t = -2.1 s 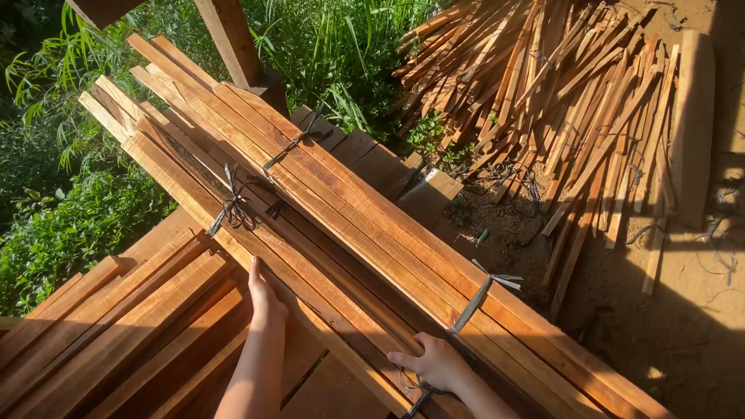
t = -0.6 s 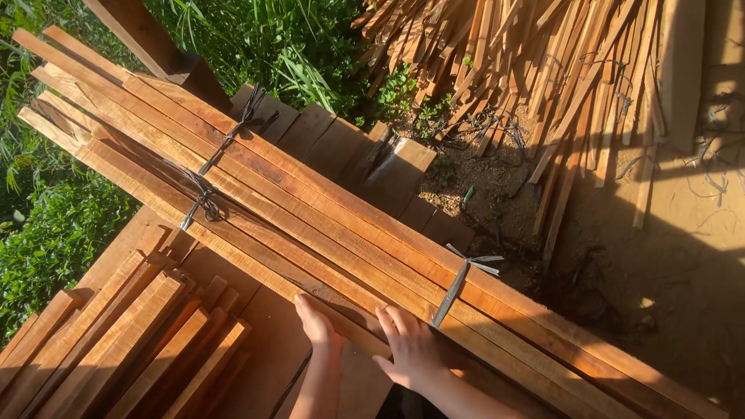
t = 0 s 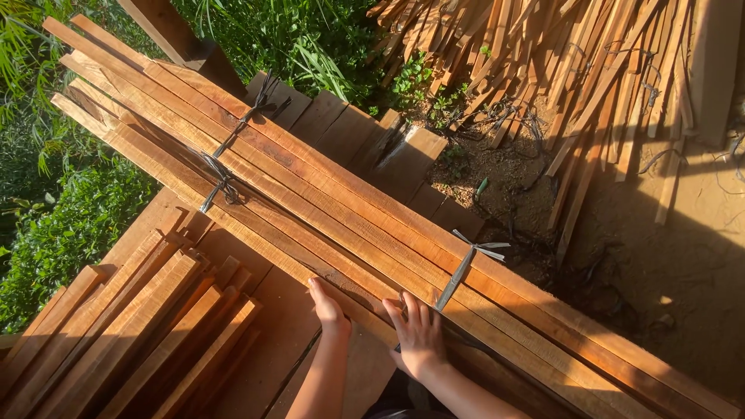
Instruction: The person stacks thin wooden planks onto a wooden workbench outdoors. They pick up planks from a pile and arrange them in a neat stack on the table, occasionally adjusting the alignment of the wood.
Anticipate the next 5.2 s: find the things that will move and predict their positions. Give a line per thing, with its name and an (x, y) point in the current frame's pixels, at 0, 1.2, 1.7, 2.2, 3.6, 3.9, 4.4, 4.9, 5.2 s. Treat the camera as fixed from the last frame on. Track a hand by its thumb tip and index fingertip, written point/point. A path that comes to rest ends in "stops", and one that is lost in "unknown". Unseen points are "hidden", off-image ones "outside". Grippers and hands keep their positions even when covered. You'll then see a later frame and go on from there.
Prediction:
tied bundle of wooden planks: (317, 275) (242, 296) stops
long thin orange plank: (204, 362) (204, 362) (204, 362) (204, 362) (204, 362) (204, 362) outside outside outside
left hand: (309, 283)/(317, 277) (355, 311)/(326, 291) (327, 399)/(286, 388) outside outside outside outside outside outside
right hand: (394, 353)/(389, 296) (399, 346)/(400, 306) (398, 389)/(394, 349) outside outside outside outside outside outside

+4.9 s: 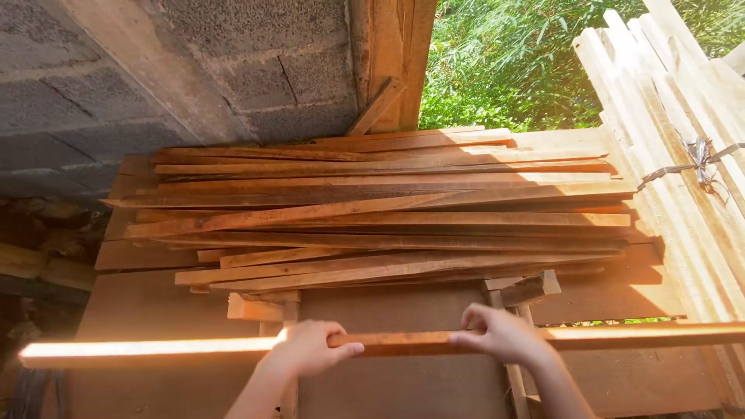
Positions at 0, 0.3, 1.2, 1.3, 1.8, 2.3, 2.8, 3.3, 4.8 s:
long thin orange plank: (402, 343) (395, 321) (398, 365) (399, 371) (404, 379) (404, 389) (408, 397) (400, 395) (394, 399)
left hand: (359, 341)/(337, 347) (357, 335)/(339, 323) (351, 379)/(341, 359) (351, 384)/(341, 364) (351, 386)/(340, 366) (351, 396)/(340, 376) (350, 400)/(340, 382) (342, 402)/(332, 382) (353, 405)/(341, 392)
right hand: (450, 336)/(468, 332) (423, 329)/(433, 312) (423, 367)/(429, 349) (423, 372)/(429, 354) (422, 380)/(429, 361) (423, 390)/(430, 370) (421, 398)/(431, 377) (413, 397)/(422, 375) (424, 400)/(437, 382)

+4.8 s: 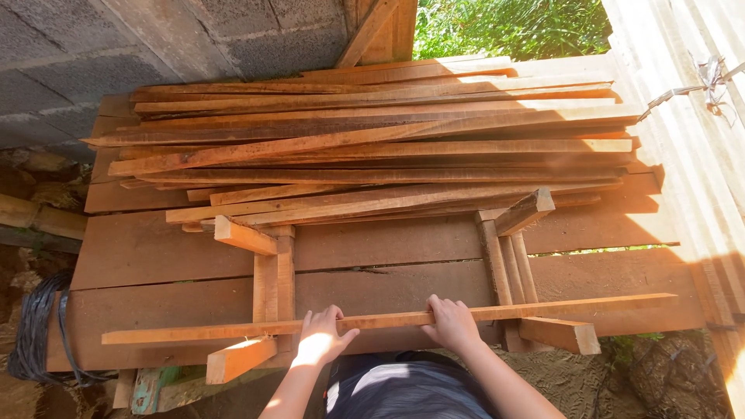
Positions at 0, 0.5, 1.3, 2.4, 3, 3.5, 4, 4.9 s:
thin pale plank with pointed end: (407, 200) (407, 200) (407, 200) (399, 205) (411, 171) (378, 255) (386, 261) (394, 302)
left hand: (350, 332)/(338, 321) (353, 328)/(344, 310) (354, 321)/(354, 316) (336, 233)/(334, 214) (310, 203)/(312, 179) (344, 278)/(332, 246) (365, 273)/(366, 257) (380, 325)/(367, 294)
right hand: (419, 325)/(432, 309) (411, 322)/(423, 308) (408, 321)/(421, 315) (433, 225)/(435, 200) (438, 191)/(439, 165) (416, 273)/(415, 252) (400, 270)/(399, 253) (400, 311)/(414, 294)

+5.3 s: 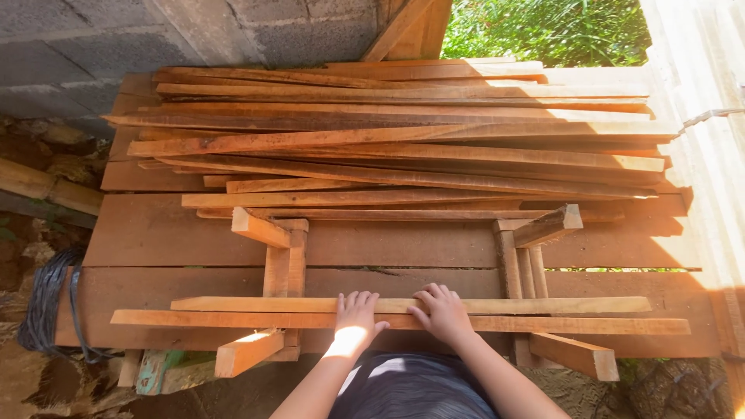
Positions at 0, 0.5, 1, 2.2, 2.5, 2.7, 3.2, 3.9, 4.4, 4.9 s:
thin dark brown plank: (407, 214) (407, 214) (407, 214) (407, 214) (407, 214) (407, 214) (407, 214) (401, 206) (406, 199) (410, 273)
left hand: (385, 324)/(374, 295) (378, 342)/(374, 296) (369, 329)/(371, 295) (363, 332)/(364, 296) (364, 331)/(366, 295) (369, 332)/(364, 293) (352, 249)/(346, 234) (325, 223)/(324, 209) (313, 215)/(314, 190) (334, 286)/(336, 271)
right hand: (411, 308)/(418, 296) (402, 322)/(423, 308) (404, 318)/(423, 303) (408, 337)/(411, 289) (413, 332)/(418, 290) (405, 318)/(416, 284) (427, 239)/(435, 215) (442, 222)/(446, 207) (475, 218)/(490, 202) (442, 285)/(448, 271)

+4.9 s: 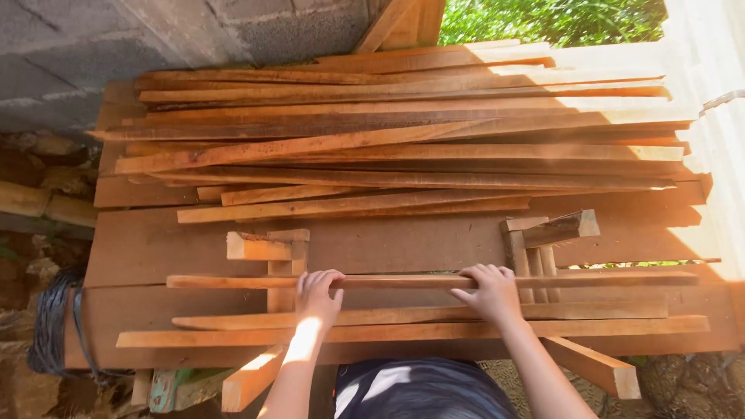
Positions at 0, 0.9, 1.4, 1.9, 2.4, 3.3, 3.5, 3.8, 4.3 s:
thin pale plank with pointed end: (419, 315) (419, 315) (419, 315) (419, 315) (419, 315) (419, 315) (419, 315) (419, 315) (410, 293)
thin dark brown plank: (421, 280) (426, 295) (431, 297) (429, 290) (425, 294) (426, 294) (426, 292) (424, 290) (421, 276)
left hand: (343, 294)/(344, 279) (365, 309)/(346, 288) (387, 337)/(388, 310) (385, 334)/(387, 309) (385, 335)/(386, 309) (383, 334)/(385, 308) (384, 334)/(385, 308) (384, 332)/(384, 305) (385, 337)/(382, 316)
right hand: (454, 290)/(461, 274) (441, 298)/(450, 286) (423, 301)/(443, 297) (421, 299)/(442, 287) (422, 299)/(433, 282) (415, 311)/(440, 293) (416, 316)/(439, 293) (415, 313)/(443, 295) (415, 297)/(441, 279)

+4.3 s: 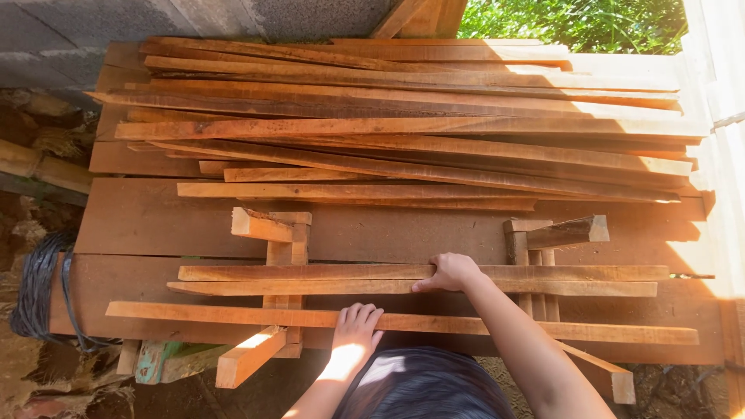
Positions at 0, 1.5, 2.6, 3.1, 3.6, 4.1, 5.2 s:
long thin orange plank: (400, 321) (408, 302) (414, 308) (409, 306) stops
thin pale plank with pointed end: (409, 287) (422, 319) stops
thin dark brown plank: (420, 271) (431, 256) (430, 273) (427, 289) stops
left hand: (380, 331)/(378, 309) (390, 311)/(387, 295) (391, 323)/(389, 298) (383, 329)/(368, 283) (383, 333)/(366, 296) (383, 325)/(368, 283) (376, 330)/(371, 277)
right hand: (413, 292)/(439, 275) (421, 266)/(432, 258) (419, 278)/(434, 269) (416, 301)/(437, 288) (420, 294)/(434, 280) (415, 291)/(426, 277) (452, 330)/(449, 275)

